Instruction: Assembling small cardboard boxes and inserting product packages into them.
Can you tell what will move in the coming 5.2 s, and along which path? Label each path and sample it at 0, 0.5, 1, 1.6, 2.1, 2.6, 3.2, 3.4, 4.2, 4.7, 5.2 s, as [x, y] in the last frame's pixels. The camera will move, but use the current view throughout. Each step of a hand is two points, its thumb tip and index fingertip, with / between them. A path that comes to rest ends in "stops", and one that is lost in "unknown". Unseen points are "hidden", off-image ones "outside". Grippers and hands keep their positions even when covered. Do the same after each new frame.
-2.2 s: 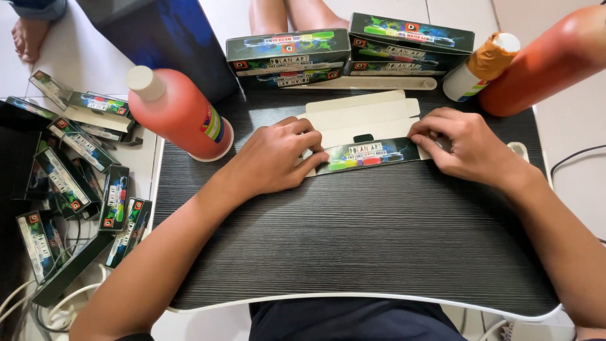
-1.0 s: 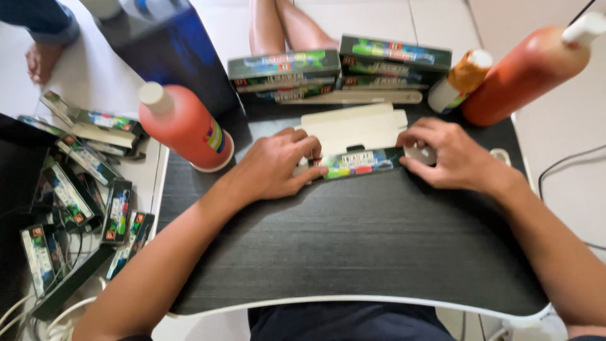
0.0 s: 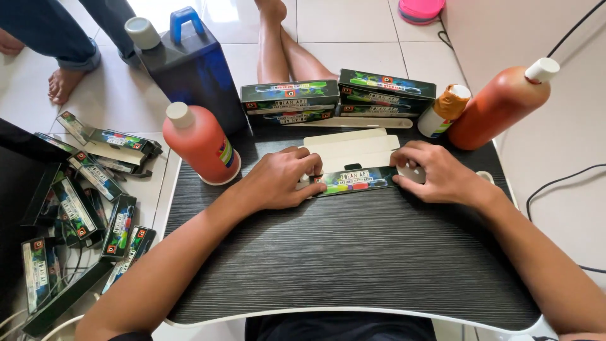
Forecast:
left hand: [323, 188]/[313, 174] [322, 189]/[314, 171] [322, 190]/[318, 170] [325, 187]/[322, 172] [324, 188]/[322, 170] [324, 200]/[325, 169] [322, 196]/[320, 177] [321, 196]/[318, 177] [314, 198]/[318, 179] [308, 189]/[310, 174] [307, 181]/[314, 158]
right hand: [398, 181]/[400, 167] [396, 181]/[400, 167] [393, 182]/[400, 168] [394, 182]/[398, 167] [394, 182]/[397, 167] [393, 182]/[396, 165] [391, 183]/[396, 169] [393, 185]/[401, 177] [400, 195]/[377, 178] [390, 194]/[413, 185] [389, 188]/[385, 165]

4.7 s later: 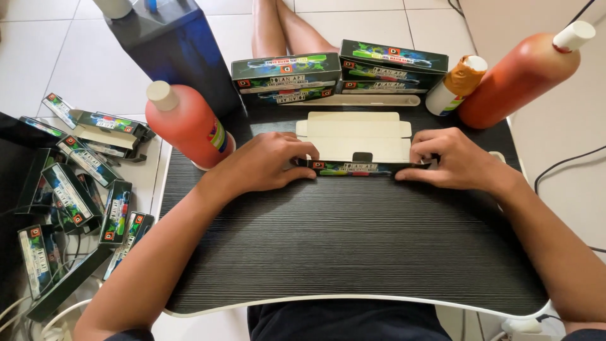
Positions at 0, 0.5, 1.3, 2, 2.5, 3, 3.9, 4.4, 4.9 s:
flat printed cardboard box blank: [359, 145] [360, 142] [354, 159] [353, 162] [353, 165] [354, 175] [359, 189] stops
left hand: [312, 176]/[313, 160] [310, 167]/[318, 142] [334, 188]/[338, 186] [328, 199]/[321, 174] [321, 161]/[318, 172] [328, 193]/[329, 145] [330, 180]/[330, 174] [325, 174]/[331, 170] [308, 178]/[315, 174]
right hand: [401, 180]/[426, 169] [399, 173]/[396, 147] [366, 190]/[392, 191] [378, 190]/[399, 162] [384, 209]/[392, 193] [382, 215]/[394, 198] [385, 177]/[382, 171] [383, 171]/[368, 171] [408, 179]/[388, 176]

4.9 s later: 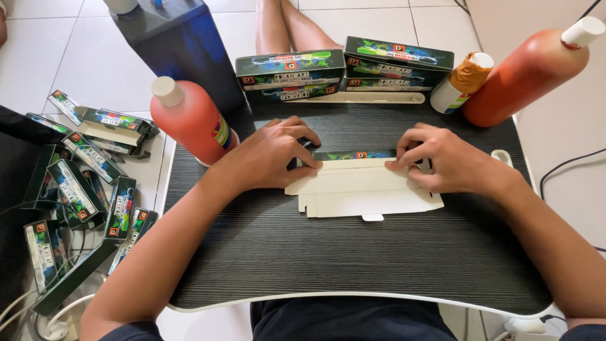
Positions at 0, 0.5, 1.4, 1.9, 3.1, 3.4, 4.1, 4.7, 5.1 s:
flat printed cardboard box blank: [362, 183] [362, 185] [364, 180] [363, 180] [358, 167] [361, 166] [359, 161] [365, 179] [364, 180]
left hand: [311, 171]/[318, 168] [319, 168]/[317, 162] [313, 145]/[333, 140] [305, 148]/[314, 147] [319, 197]/[336, 179] [324, 194]/[332, 180] [325, 170]/[339, 160] [350, 210]/[342, 209] [349, 210]/[336, 205]
right hand: [411, 174]/[391, 171] [396, 174]/[392, 161] [391, 146]/[375, 138] [400, 149]/[399, 151] [402, 216]/[384, 170] [399, 196]/[389, 186] [396, 176]/[378, 167] [376, 185]/[377, 183] [365, 196]/[365, 199]

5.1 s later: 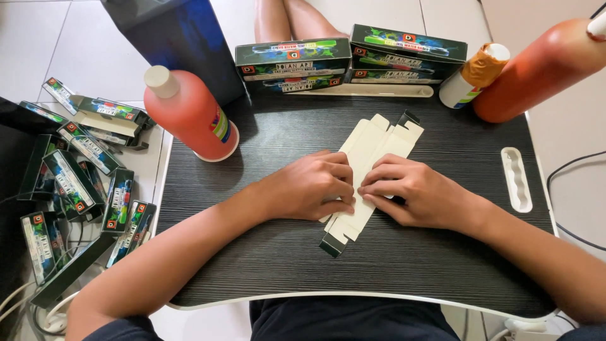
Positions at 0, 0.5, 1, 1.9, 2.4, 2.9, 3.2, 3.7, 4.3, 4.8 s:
flat printed cardboard box blank: [368, 178] [366, 178] [365, 180] [369, 178] [372, 183] [376, 193] [376, 196] [379, 194] [375, 200] [375, 197]
left hand: [351, 209]/[338, 204] [345, 226]/[330, 216] [342, 239]/[336, 217] [344, 191]/[346, 164] [343, 205]/[348, 133] [341, 189]/[356, 137] [342, 188]/[355, 139] [339, 187]/[358, 144] [351, 197]/[358, 186] [347, 188]/[346, 193]
right hand: [368, 195]/[368, 198] [390, 154]/[395, 158] [400, 135]/[403, 139] [393, 193]/[391, 192] [380, 218]/[375, 132] [395, 170]/[390, 155] [399, 171]/[393, 155] [397, 170]/[392, 155] [389, 202]/[387, 190] [379, 193]/[371, 196]

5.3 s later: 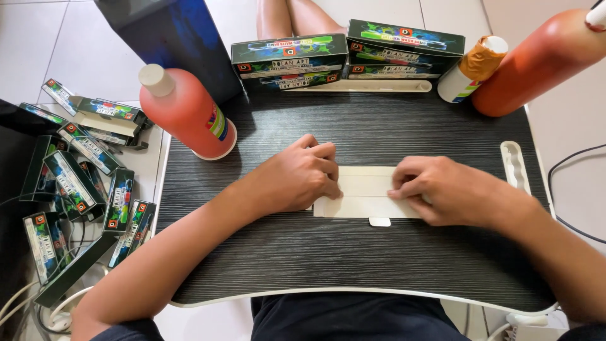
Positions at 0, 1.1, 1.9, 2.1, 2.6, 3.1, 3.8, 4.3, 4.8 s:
flat printed cardboard box blank: [376, 192] [377, 189] [373, 182] [372, 182] [376, 181] [374, 181] [375, 179] [370, 168] [370, 169]
left hand: [331, 192]/[338, 196] [333, 163]/[338, 155] [330, 158]/[344, 154] [326, 156]/[344, 151] [324, 168]/[328, 161] [330, 218]/[338, 164] [331, 239]/[325, 170] [328, 176]/[348, 154] [332, 187]/[350, 168]
right hand: [403, 199]/[399, 202] [410, 172]/[404, 164] [397, 160]/[384, 150] [395, 161]/[386, 155] [423, 165]/[418, 155] [396, 226]/[380, 173] [394, 212]/[382, 205] [384, 167]/[379, 168] [389, 180]/[403, 183]

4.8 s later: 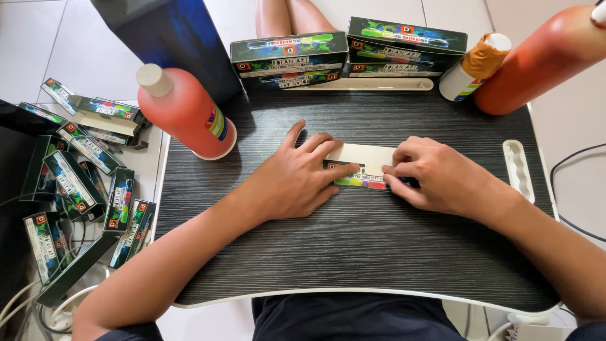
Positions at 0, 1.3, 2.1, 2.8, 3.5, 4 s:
left hand: [332, 187]/[350, 168] [330, 172]/[347, 143] [343, 212]/[348, 185] [323, 180]/[317, 180] [327, 153]/[330, 145] [331, 207]/[333, 169]
right hand: [390, 180]/[404, 182] [413, 171]/[404, 149] [371, 200]/[365, 183] [434, 176]/[424, 172] [414, 165]/[414, 151] [397, 208]/[395, 173]

